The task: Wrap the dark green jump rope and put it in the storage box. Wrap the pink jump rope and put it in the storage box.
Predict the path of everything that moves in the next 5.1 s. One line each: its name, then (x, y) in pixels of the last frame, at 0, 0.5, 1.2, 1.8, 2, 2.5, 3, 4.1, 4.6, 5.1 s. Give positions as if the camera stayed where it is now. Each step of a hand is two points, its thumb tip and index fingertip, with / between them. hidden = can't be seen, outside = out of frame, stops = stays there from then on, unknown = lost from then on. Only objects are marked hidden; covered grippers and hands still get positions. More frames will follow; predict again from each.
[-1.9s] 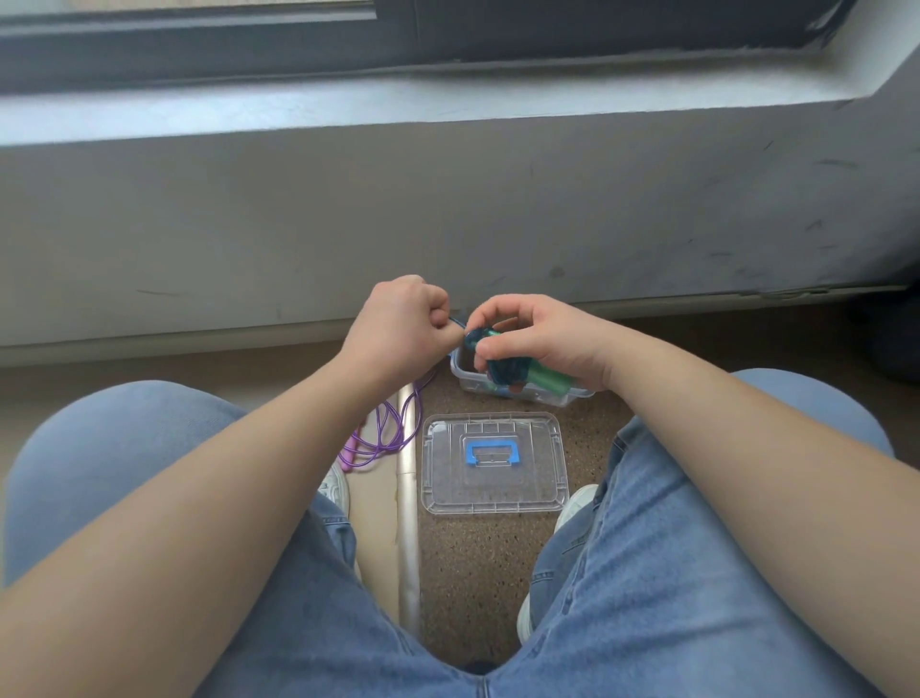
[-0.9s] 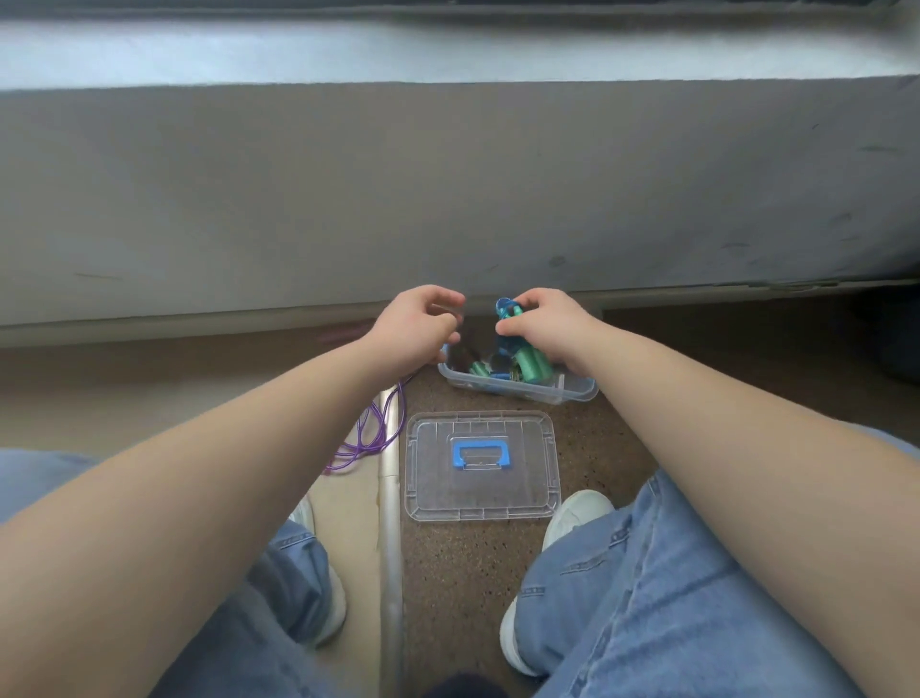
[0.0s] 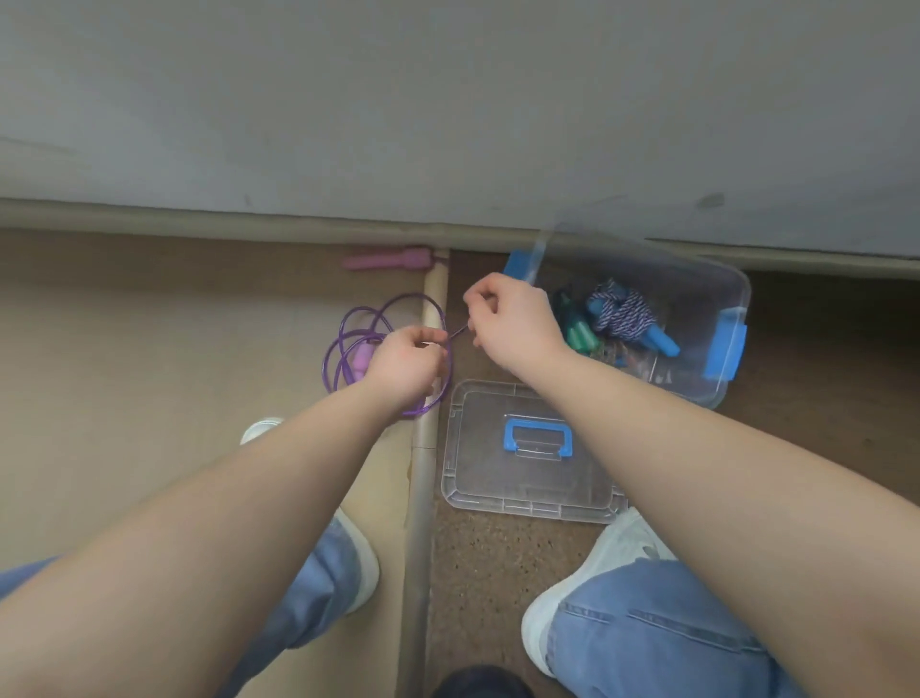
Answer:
pink jump rope with purple cord: (374, 343) (397, 363) (402, 371) (416, 369) (426, 345) (454, 278) (575, 226) (609, 147) (518, 343) (459, 358)
left hand: (434, 351)/(444, 338) (362, 342)/(311, 325) (355, 352)/(372, 347) (381, 352)/(379, 302) (388, 326)/(402, 312) (476, 259)/(494, 312) (747, 138)/(727, 239) (669, 379)/(624, 366) (759, 617)/(535, 506) (881, 625)/(546, 560)
right hand: (477, 294)/(464, 303) (417, 285)/(411, 267) (418, 298)/(421, 293) (425, 328)/(387, 297) (422, 341)/(418, 279) (508, 357)/(505, 302) (816, 491)/(675, 473) (830, 355)/(797, 327) (641, 556)/(673, 555) outside

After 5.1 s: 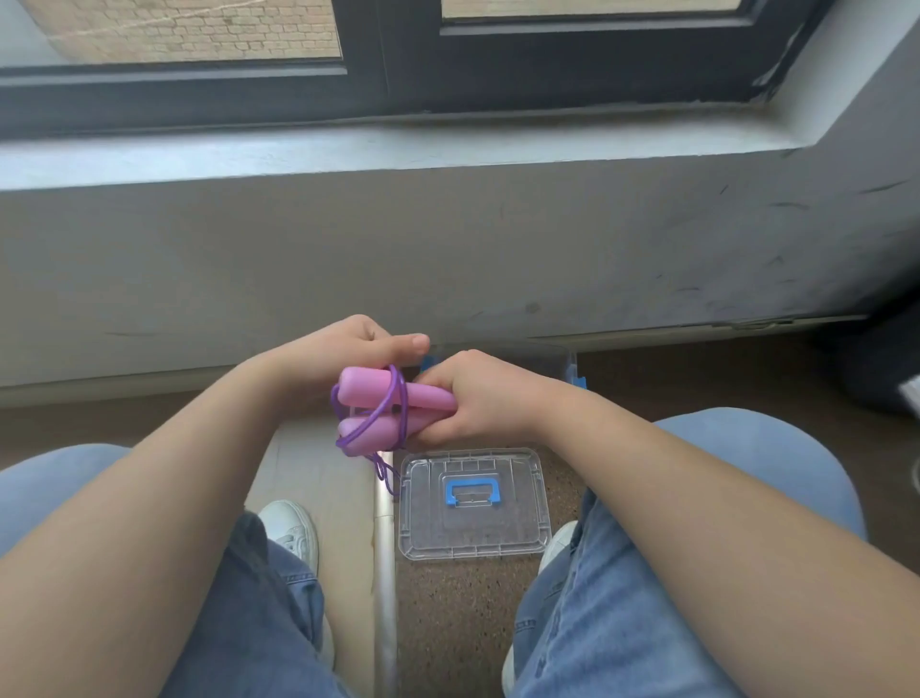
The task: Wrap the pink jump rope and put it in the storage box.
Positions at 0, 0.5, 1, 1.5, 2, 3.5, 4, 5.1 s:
pink jump rope with purple cord: (388, 410) (457, 314) (393, 433) (463, 327) (396, 431) (453, 307) (417, 432) (426, 431)
left hand: (436, 345)/(366, 367) (456, 370)/(425, 387) (429, 325)/(371, 365) (452, 374)/(401, 389) (439, 329)/(384, 374) (425, 337)/(424, 369) (462, 356)/(410, 376) (469, 358)/(409, 375)
right hand: (409, 442)/(424, 433) (482, 352)/(488, 348) (445, 446)/(441, 443) (494, 362)/(501, 353) (438, 451)/(445, 444) (467, 357)/(477, 356) (458, 433)/(466, 431) (460, 441)/(471, 438)

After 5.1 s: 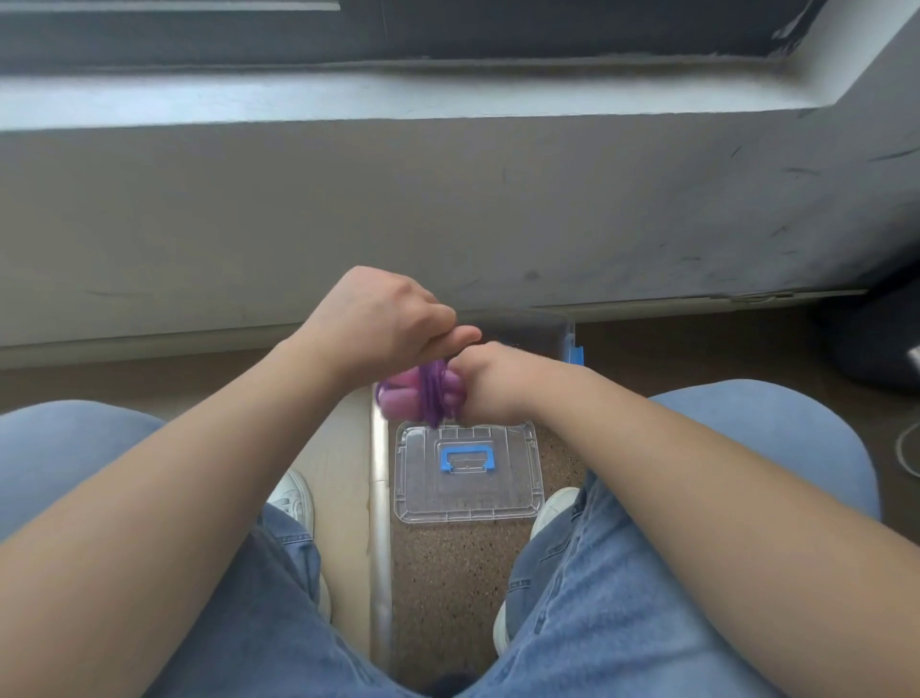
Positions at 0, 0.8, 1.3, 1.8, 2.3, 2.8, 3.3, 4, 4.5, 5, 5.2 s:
pink jump rope with purple cord: (424, 393) (451, 290) (454, 305) (463, 315) (436, 307) (435, 298) (436, 302) (426, 295) (427, 303) (425, 314) (442, 314)
left hand: (470, 318)/(407, 336) (431, 324)/(432, 363) (445, 340)/(423, 369) (433, 336)/(406, 352) (433, 284)/(410, 273) (432, 277)/(409, 284) (435, 305)/(430, 290) (432, 280)/(411, 271) (406, 295)/(413, 281) (417, 291)/(410, 299) (403, 304)/(425, 286)
right hand: (458, 404)/(470, 402) (456, 335)/(459, 328) (466, 336)/(476, 333) (483, 341)/(489, 337) (451, 348)/(464, 352) (433, 333)/(460, 245) (444, 304)/(432, 274) (472, 319)/(463, 312) (439, 289)/(440, 299) (427, 301)/(439, 314) (459, 291)/(451, 286)

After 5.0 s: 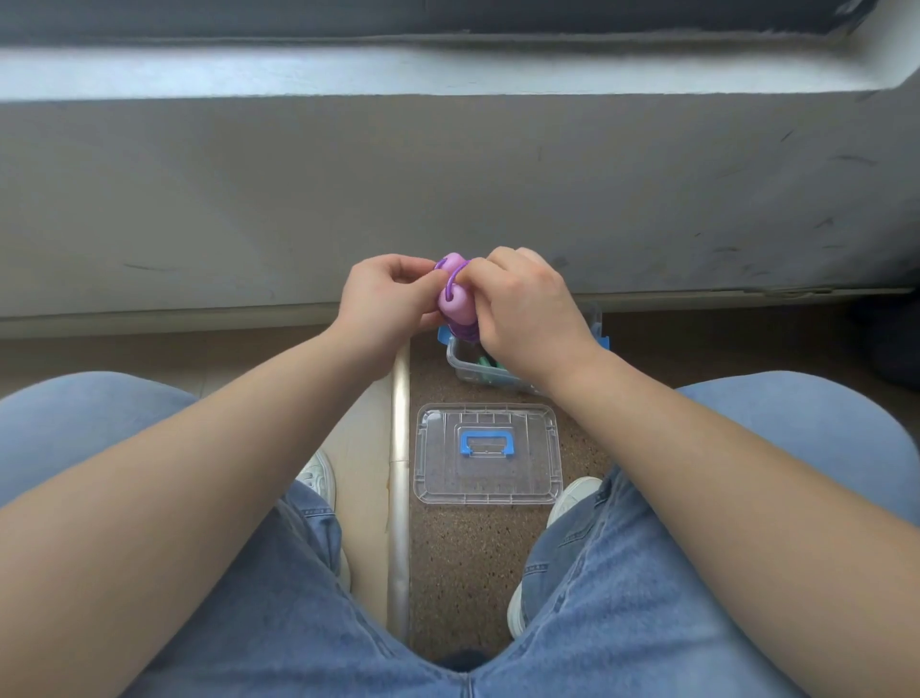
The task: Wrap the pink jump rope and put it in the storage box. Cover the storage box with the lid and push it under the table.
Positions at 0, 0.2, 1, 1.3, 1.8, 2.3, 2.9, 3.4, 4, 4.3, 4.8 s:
pink jump rope with purple cord: (459, 295) (475, 295) (469, 317) (478, 322) (483, 314) (473, 318) (479, 302) (497, 320) (496, 346) stops
left hand: (453, 270)/(445, 279) (438, 283)/(461, 266) (443, 277)/(449, 247) (456, 275)/(460, 254) (459, 301)/(467, 306) (493, 333)/(463, 326) (479, 294)/(457, 296) (470, 302)/(461, 292) (444, 376)/(440, 373) (440, 419)/(421, 409) (432, 428)/(417, 430)
right hand: (463, 280)/(473, 294) (495, 271)/(487, 267) (446, 332)/(450, 255) (449, 329)/(469, 268) (468, 348)/(470, 285) (445, 349)/(472, 300) (456, 334)/(487, 279) (486, 329)/(506, 295) (507, 370)/(509, 389) (536, 436)/(547, 423) (534, 432)/(556, 417)

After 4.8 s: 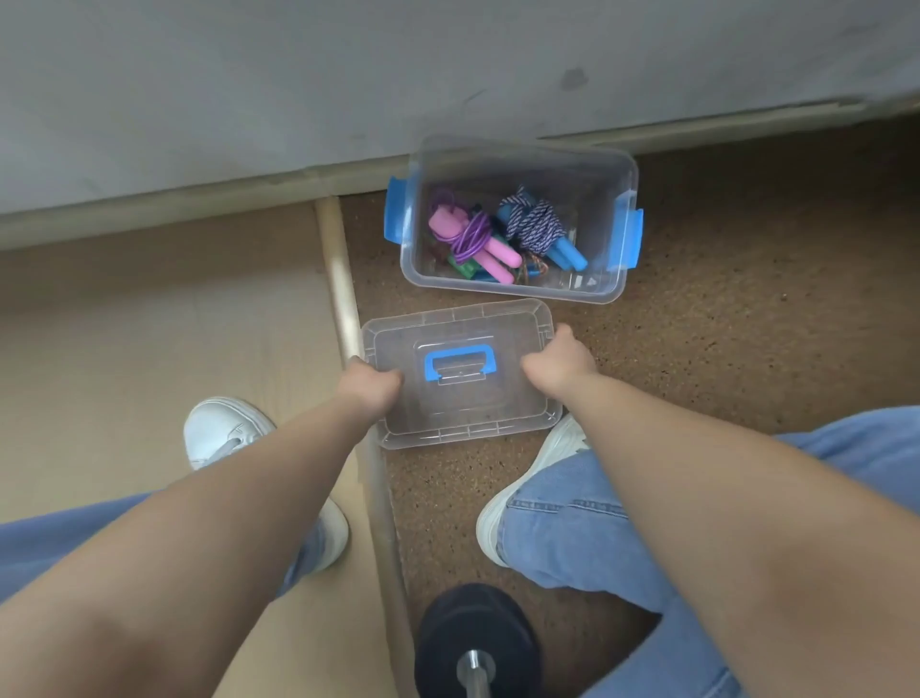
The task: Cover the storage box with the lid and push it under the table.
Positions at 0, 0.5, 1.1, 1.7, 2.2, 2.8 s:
clear lid with blue handle: (460, 374) (428, 354) (462, 272) (521, 221) stops
left hand: (395, 372)/(376, 370) (278, 321)/(280, 353) (282, 278)/(267, 240) (406, 224)/(414, 178) (426, 201)/(396, 173) (420, 206)/(415, 202)
right hand: (533, 360)/(559, 329) (558, 264)/(547, 312) (627, 272)/(619, 250) (635, 224)/(648, 184) (635, 234)/(637, 199) (623, 236)/(627, 212)

